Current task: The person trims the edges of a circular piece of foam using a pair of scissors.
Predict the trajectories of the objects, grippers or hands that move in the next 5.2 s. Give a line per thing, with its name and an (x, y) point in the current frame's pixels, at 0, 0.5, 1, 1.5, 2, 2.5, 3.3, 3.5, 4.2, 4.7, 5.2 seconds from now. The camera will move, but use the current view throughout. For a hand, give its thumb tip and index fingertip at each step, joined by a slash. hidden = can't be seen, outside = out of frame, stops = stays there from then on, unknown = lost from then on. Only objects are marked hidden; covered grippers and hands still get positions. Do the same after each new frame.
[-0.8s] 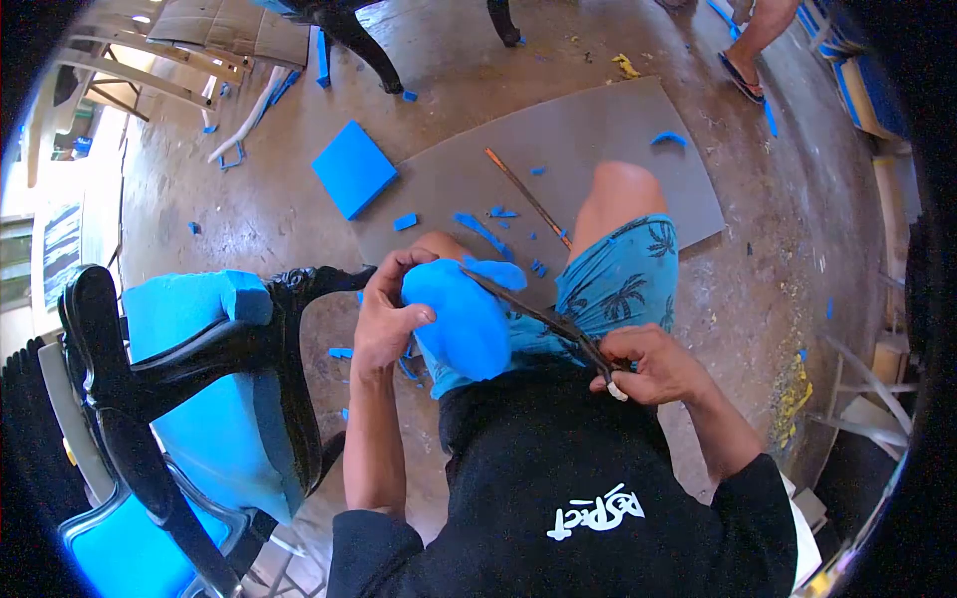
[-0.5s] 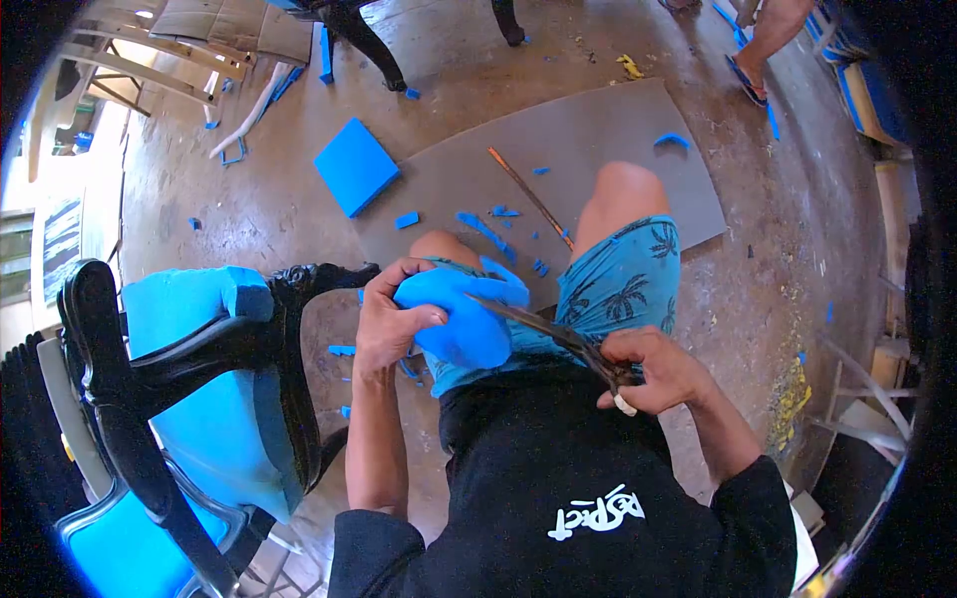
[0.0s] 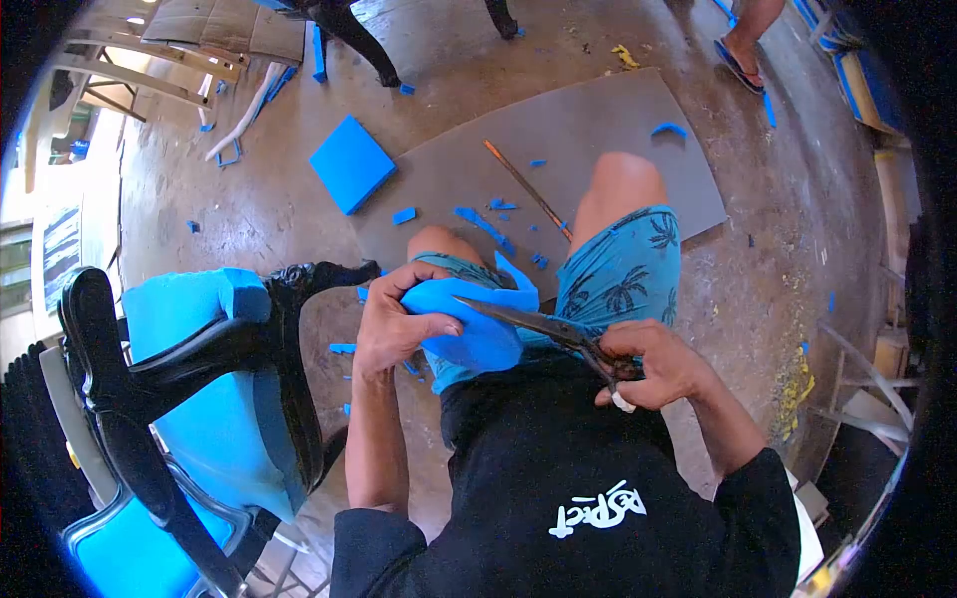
round blue foam piece: (465, 324) (470, 321) (465, 314) (468, 321) (467, 320) (472, 325) (460, 285) (455, 292) (463, 329) (469, 325) (471, 326)
large metal scissors: (565, 333) (570, 330) (569, 325) (567, 330) (569, 331) (570, 334) (582, 277) (580, 278) (577, 312) (568, 324) (578, 307)
left hand: (462, 328)/(450, 284) (468, 321)/(453, 277) (456, 314)/(439, 266) (468, 327)/(446, 279) (466, 328)/(445, 280) (474, 342)/(456, 287) (454, 295)/(413, 244) (455, 303)/(423, 256) (457, 328)/(447, 282) (459, 338)/(451, 295) (461, 333)/(452, 288)
right hand: (603, 400)/(627, 368) (611, 394)/(636, 364) (609, 383)/(628, 362) (612, 396)/(633, 366) (615, 394)/(636, 368) (619, 389)/(630, 372) (606, 349)/(626, 347) (607, 352)/(626, 347) (620, 383)/(639, 348) (609, 394)/(633, 355) (613, 371)/(633, 347)

